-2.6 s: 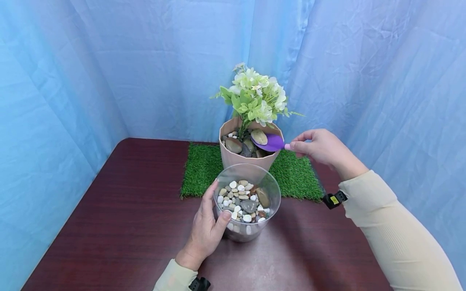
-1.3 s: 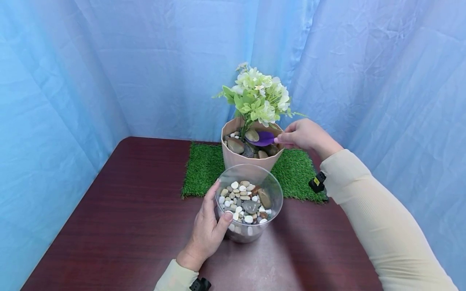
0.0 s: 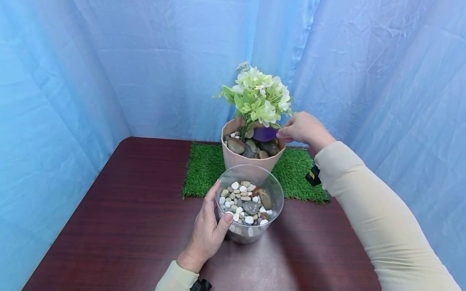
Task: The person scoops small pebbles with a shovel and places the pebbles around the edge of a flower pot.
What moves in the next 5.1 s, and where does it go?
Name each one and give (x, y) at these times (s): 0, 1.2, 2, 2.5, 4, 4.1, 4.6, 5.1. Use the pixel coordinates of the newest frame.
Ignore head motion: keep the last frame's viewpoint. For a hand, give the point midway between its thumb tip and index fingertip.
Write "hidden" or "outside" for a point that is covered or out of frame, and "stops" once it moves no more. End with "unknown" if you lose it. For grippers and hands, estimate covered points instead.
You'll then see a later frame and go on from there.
purple toy shovel: (267, 134) (271, 136) (267, 138) (268, 138) (282, 150) (281, 152) (269, 169) (267, 181)
right hand: (280, 136) (287, 138) (283, 141) (284, 141) (304, 158) (304, 160) (297, 175) (290, 182)

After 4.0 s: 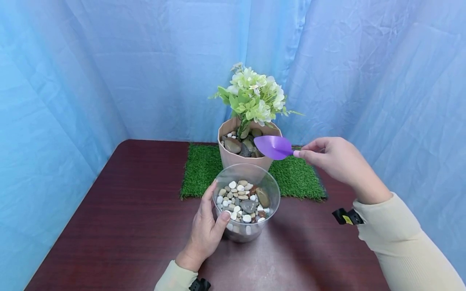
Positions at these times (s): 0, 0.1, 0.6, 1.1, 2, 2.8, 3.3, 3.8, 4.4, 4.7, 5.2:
purple toy shovel: (277, 149) (276, 150) (265, 167) (262, 178) (266, 186) (265, 189) (264, 194) (263, 194) (261, 198) stops
right hand: (299, 155) (299, 157) (292, 172) (285, 180) (289, 184) (285, 184) (283, 187) (284, 188) (280, 193) stops

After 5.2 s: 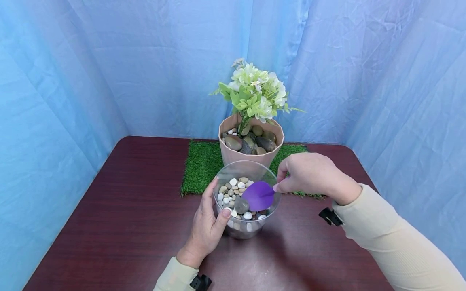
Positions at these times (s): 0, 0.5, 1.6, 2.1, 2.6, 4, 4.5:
purple toy shovel: (261, 196) (258, 196) (253, 197) (249, 200) (245, 202) (248, 193) (250, 181)
gray pebble: (241, 205) (236, 206) (232, 204) (227, 208) (226, 206) (225, 194) (228, 178)
right hand: (280, 189) (277, 190) (272, 190) (270, 192) (264, 194) (273, 189) (278, 182)

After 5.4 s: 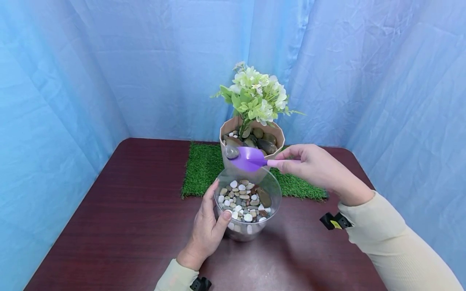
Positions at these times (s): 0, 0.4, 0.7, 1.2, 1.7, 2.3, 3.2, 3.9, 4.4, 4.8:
purple toy shovel: (250, 160) (248, 154) (245, 150) (244, 146) (243, 145) (243, 142) (241, 140) (243, 143) (245, 142) (249, 145)
gray pebble: (231, 151) (229, 144) (227, 141) (228, 136) stops
right hand: (274, 164) (269, 158) (265, 154) (263, 150) (259, 148) (257, 146) (255, 140) (258, 144) (262, 146) (270, 149)

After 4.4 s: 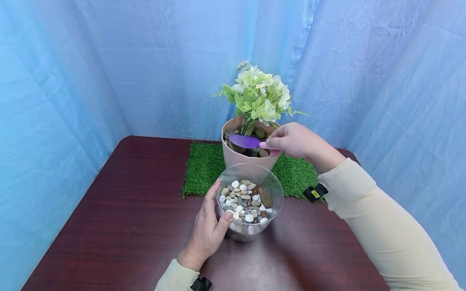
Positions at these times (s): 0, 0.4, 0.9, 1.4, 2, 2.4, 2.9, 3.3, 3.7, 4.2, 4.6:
purple toy shovel: (248, 142) (252, 145) (257, 159) (259, 175) (269, 178) (267, 179) hidden hidden hidden (268, 198) (268, 199)
brown oblong pebble: (266, 197) (266, 197) (266, 197) (266, 197) (266, 197) (266, 197) (266, 197) (263, 200) (260, 202) (259, 206) (251, 208)
right hand: (265, 146) (273, 150) (281, 161) (283, 177) (302, 175) (296, 177) (273, 187) (271, 186) (270, 190) (279, 187) (288, 186)

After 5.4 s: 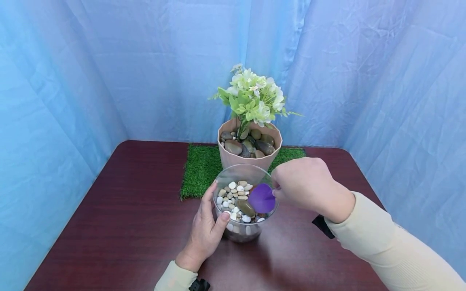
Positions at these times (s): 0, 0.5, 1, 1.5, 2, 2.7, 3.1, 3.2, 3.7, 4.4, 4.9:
purple toy shovel: (264, 197) (262, 199) (257, 199) (257, 204) (257, 205) (250, 208) (245, 207) (245, 207) (246, 202) (252, 193) (261, 180)
brown oblong pebble: (245, 208) (244, 207) (238, 212) (237, 213) (236, 213) (228, 212) (225, 209) (224, 207) (222, 201) (231, 190) (241, 175)
right hand: (286, 190) (287, 195) (277, 195) (275, 200) (276, 201) (270, 204) (264, 202) (264, 202) (269, 200) (278, 195) (287, 184)

